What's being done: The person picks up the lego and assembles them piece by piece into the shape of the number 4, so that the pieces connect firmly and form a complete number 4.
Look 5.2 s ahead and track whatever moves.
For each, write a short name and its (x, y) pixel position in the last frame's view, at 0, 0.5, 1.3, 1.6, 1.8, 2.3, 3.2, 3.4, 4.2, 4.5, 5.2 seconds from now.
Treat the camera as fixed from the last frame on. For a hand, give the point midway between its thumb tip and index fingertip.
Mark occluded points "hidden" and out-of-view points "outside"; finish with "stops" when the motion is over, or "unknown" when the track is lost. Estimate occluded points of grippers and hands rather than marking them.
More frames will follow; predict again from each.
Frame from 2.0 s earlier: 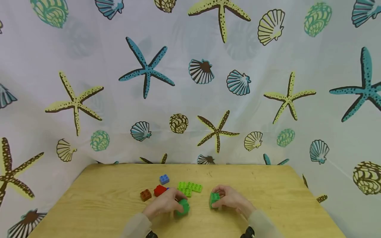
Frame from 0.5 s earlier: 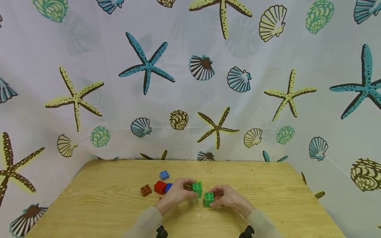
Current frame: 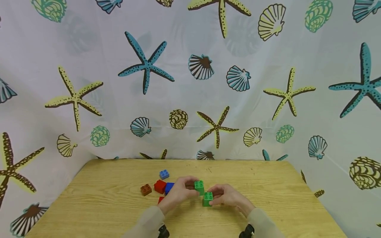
green square lego brick: (199, 188) (205, 189) (208, 191) stops
left hand: (190, 180) (195, 182) (198, 185) (198, 185) (198, 186) (198, 186) (197, 187) (197, 188) (198, 186) (191, 183) (184, 174)

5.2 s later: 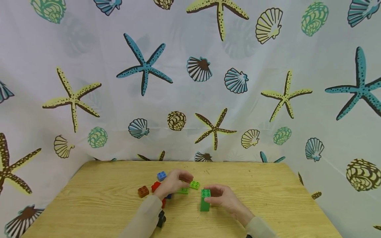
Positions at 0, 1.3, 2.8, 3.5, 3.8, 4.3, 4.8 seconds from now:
left hand: (182, 175) (185, 177) (186, 172) (186, 177) (189, 178) (190, 177) (192, 179)

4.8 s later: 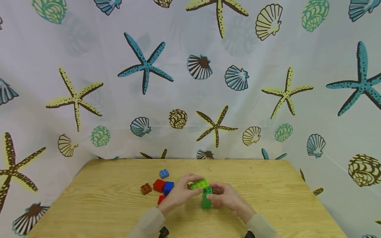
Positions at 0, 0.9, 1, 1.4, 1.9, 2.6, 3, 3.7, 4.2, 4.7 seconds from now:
left hand: (194, 176) (198, 181) (198, 181) (198, 181) (198, 181) (198, 181) (198, 181) (194, 176) (183, 172) (174, 169)

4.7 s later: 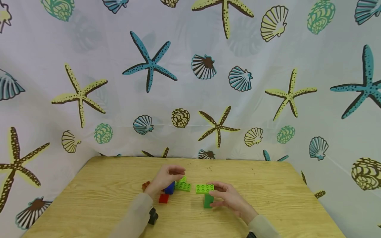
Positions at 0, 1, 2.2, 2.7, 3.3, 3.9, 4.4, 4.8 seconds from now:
long lime green lego plate: (183, 187) (185, 187) (187, 180) (190, 178) (193, 179) (195, 185) stops
left hand: (176, 168) (178, 179) (180, 174) (183, 170) (186, 172) (190, 178) stops

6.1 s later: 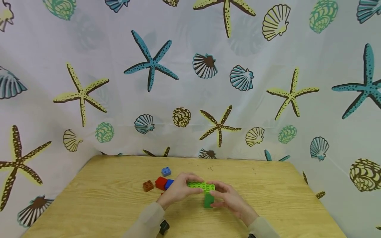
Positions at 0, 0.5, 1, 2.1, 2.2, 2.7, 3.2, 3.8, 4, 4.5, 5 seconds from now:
left hand: (194, 178) (194, 177) (193, 176) (184, 166) (182, 164) (178, 163) (176, 166) (177, 168) (176, 170) (177, 169) (178, 167)

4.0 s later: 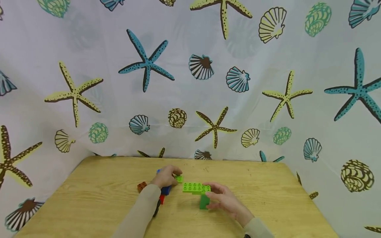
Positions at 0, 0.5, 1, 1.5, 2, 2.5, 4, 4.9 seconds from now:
small lime green lego piece: (179, 179) (180, 177) (181, 175) (180, 174) (179, 175) (178, 174) (187, 192) (188, 193)
left hand: (172, 172) (173, 171) (174, 169) (173, 169) (173, 169) (172, 168) (182, 181) (183, 178)

